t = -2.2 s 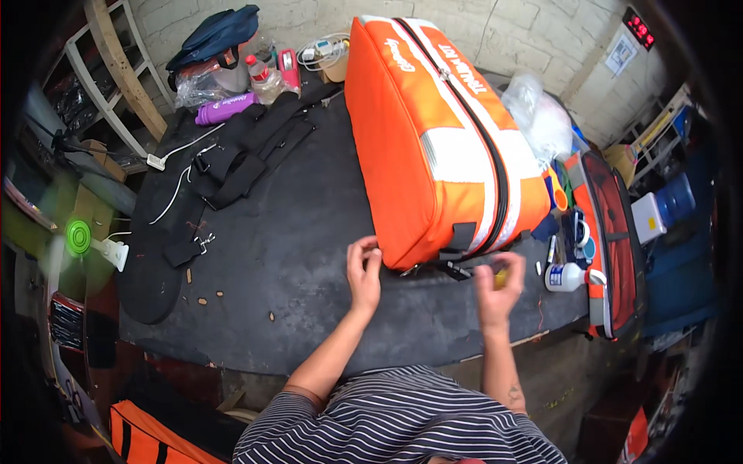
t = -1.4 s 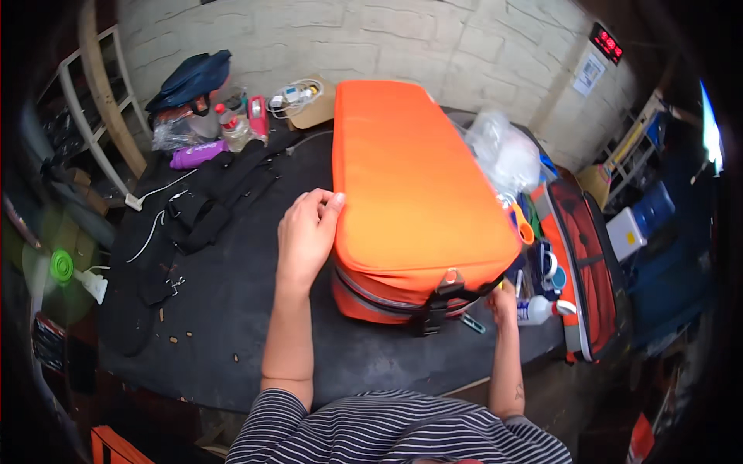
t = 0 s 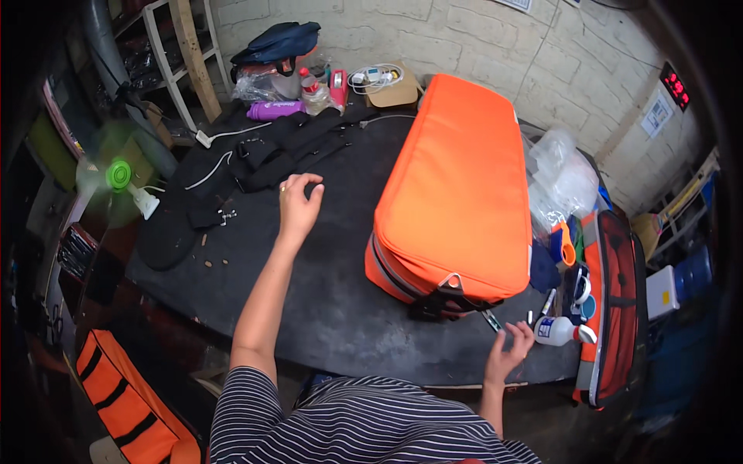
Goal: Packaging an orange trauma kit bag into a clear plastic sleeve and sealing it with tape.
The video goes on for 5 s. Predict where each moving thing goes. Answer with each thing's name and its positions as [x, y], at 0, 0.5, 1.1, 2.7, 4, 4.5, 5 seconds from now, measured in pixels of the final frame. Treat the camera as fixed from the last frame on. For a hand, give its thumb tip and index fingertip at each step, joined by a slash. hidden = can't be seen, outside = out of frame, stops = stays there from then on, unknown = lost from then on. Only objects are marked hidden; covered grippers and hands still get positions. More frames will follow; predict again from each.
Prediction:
black shoulder strap with orange pad: [284, 148] [280, 147] [280, 150] [345, 59] [512, 129] [478, 177] [492, 187]
left hand: [319, 189]/[317, 180] [281, 185]/[278, 175] [274, 184]/[272, 177] [285, 157]/[279, 129] [502, 6]/[522, 3] [480, 155]/[490, 135] [501, 222]/[510, 219]
right hand: [503, 332]/[510, 325] [552, 218]/[571, 218] [570, 230]/[580, 217] outside [411, 372]/[395, 346] [457, 292]/[462, 273] [476, 263]/[494, 241]

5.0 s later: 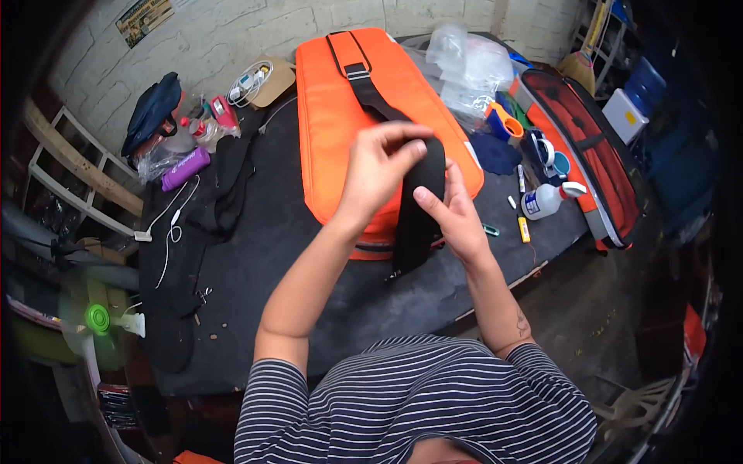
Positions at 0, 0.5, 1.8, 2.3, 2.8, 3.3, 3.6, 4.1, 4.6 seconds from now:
orange trauma kit bag: [371, 133] [371, 133] [371, 133] [371, 133] [371, 133] [334, 159] [286, 228] [299, 222] [353, 232]
black shoulder strap with orange pad: [389, 114] [378, 152] [368, 114] [369, 115] [371, 115] [279, 195] [279, 195] [279, 195] [333, 203]
left hand: [418, 141]/[426, 132] [340, 172]/[327, 151] [415, 225]/[402, 211] [409, 224]/[407, 221] [404, 228]/[402, 227] [274, 283]/[274, 287] [166, 382]/[167, 378] [144, 246]/[145, 239] [405, 148]/[388, 132]
right hand: [417, 192]/[424, 160] [402, 323]/[386, 299] [419, 186]/[418, 169] [410, 192]/[407, 169] [405, 193]/[399, 168] [457, 147]/[451, 143] [453, 105]/[446, 108] [411, 112]/[394, 121] [406, 173]/[390, 144]

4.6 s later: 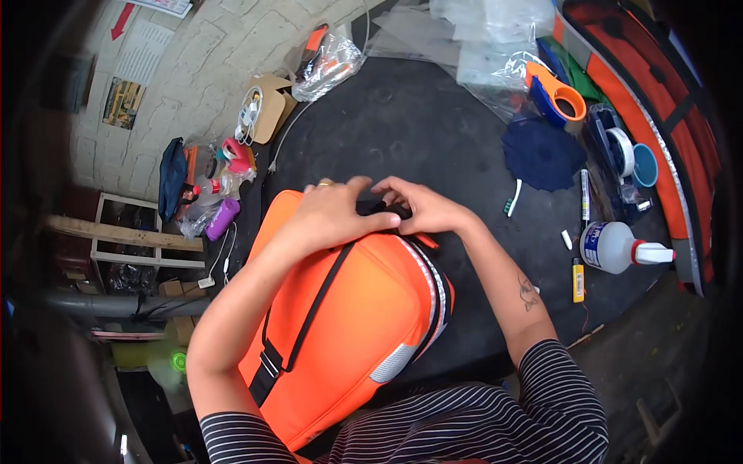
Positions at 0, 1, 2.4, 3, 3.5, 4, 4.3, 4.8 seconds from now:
orange trauma kit bag: [342, 313] [330, 311] [330, 311] [328, 261] [321, 285] stops
black shoulder strap with orange pad: [290, 319] [298, 295] [275, 320] [306, 224] [215, 358] [134, 294] [127, 348] [53, 353]
left hand: [374, 219]/[358, 188] [373, 196]/[358, 187] [330, 192]/[302, 122] [308, 333]/[258, 281] [188, 440]/[147, 371] [196, 410]/[159, 330] [237, 383]/[186, 308] [87, 417]/[97, 427]
right hand: [396, 234]/[375, 189] [432, 171]/[416, 171] [365, 164]/[354, 160] [330, 57]/[335, 54] [321, 226]/[244, 215] unknown

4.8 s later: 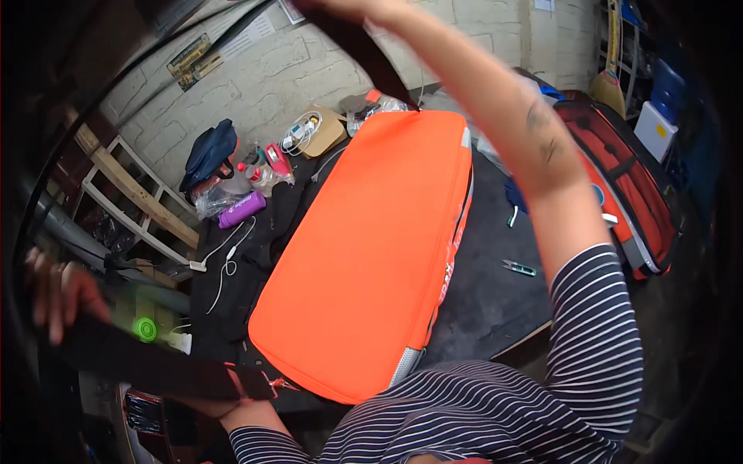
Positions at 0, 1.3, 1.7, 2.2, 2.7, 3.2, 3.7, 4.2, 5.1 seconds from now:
orange trauma kit bag: [369, 249] [365, 256] [408, 243] [399, 232] stops
black shoulder strap with orange pad: [197, 58] [416, 179] stops
clear plastic sleeve: [479, 132] [479, 132] [479, 132] [468, 128] [480, 113] [492, 139] [492, 144] [486, 157] [492, 155]
packing tape roll with green core: hidden hidden hidden hidden [469, 136] [473, 177] [467, 166] [488, 184] [511, 189]
orange and blue tape dispenser: [533, 158] [533, 158] [533, 158] [533, 158] [492, 125] [482, 127] [474, 131] [462, 137] [460, 145]
left hand: [32, 257]/[46, 270] [230, 294]/[264, 299] [322, 329]/[318, 311] [361, 249]/[349, 231] [435, 143]/[430, 150] [436, 111]/[439, 115] [455, 101]/[451, 107] [438, 118]/[430, 115] [495, 149]/[468, 165]
right hand: [293, 13]/[295, 8] [413, 257]/[429, 241] [450, 193]/[447, 195] [500, 163]/[499, 160] [470, 82]/[469, 85] [510, 142]/[507, 139] [468, 163]/[466, 159] [485, 189]/[488, 188] [513, 183]/[508, 185]

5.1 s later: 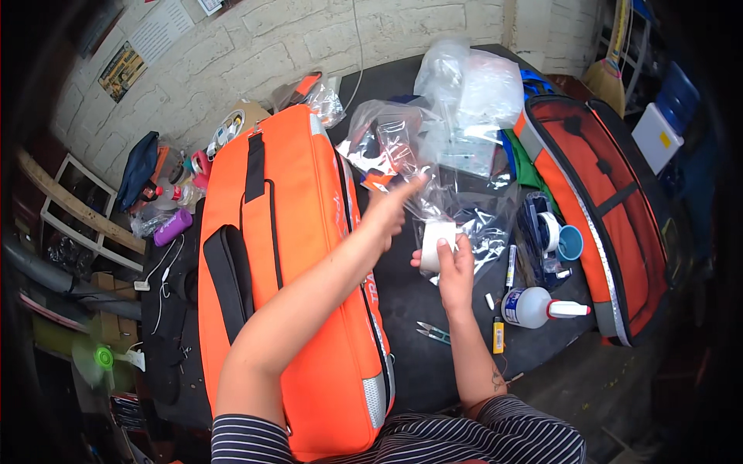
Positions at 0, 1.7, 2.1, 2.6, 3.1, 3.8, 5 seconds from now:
clear plastic sleeve: [430, 180] [200, 158] [246, 314] [265, 334] [294, 289] stops
packing tape roll with green core: [439, 246] [474, 256] [452, 234] [444, 252] [430, 253] [471, 245] [410, 264]
left hand: [424, 184]/[394, 193] [98, 288]/[101, 275] [156, 432]/[129, 405] [210, 441]/[262, 390] [407, 278]/[417, 259] [407, 317]/[426, 290] [397, 281]/[402, 240]
right hand: [442, 238]/[437, 238] [468, 270]/[474, 266] [440, 255]/[452, 243] [449, 280]/[451, 268] [419, 294]/[425, 280] [505, 246]/[494, 250] [406, 156]/[400, 148]

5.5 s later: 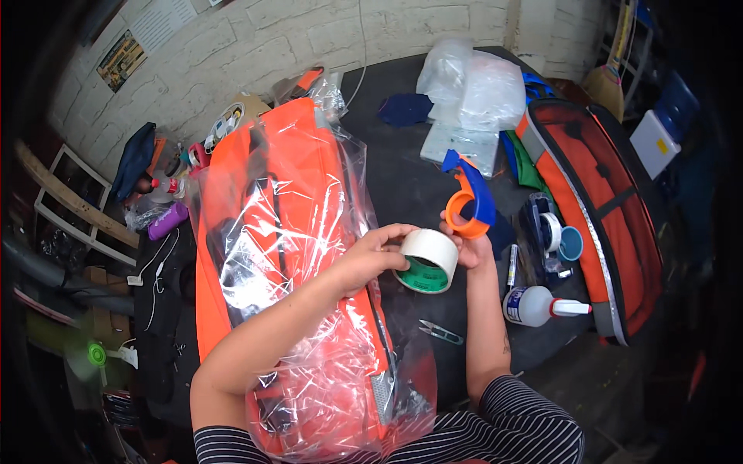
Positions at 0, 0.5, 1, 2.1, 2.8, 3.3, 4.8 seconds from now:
packing tape roll with green core: [426, 261] [422, 261] [428, 275] [445, 250] [436, 246] [439, 249] [454, 275]
orange and blue tape dispenser: [469, 200] [454, 226] [440, 236] [459, 216] [443, 214] [446, 214] [439, 232]
left hand: [406, 265]/[421, 233] [407, 252]/[423, 235] [414, 272]/[424, 231] [428, 279]/[426, 206] [424, 267]/[406, 201] [423, 249]/[408, 213] [419, 278]/[427, 264]
right hand: [456, 212]/[441, 214] [446, 234]/[432, 226] [440, 233]/[424, 222] [483, 256]/[454, 221] [463, 249]/[448, 224] [466, 251]/[455, 225] [477, 242]/[442, 240]

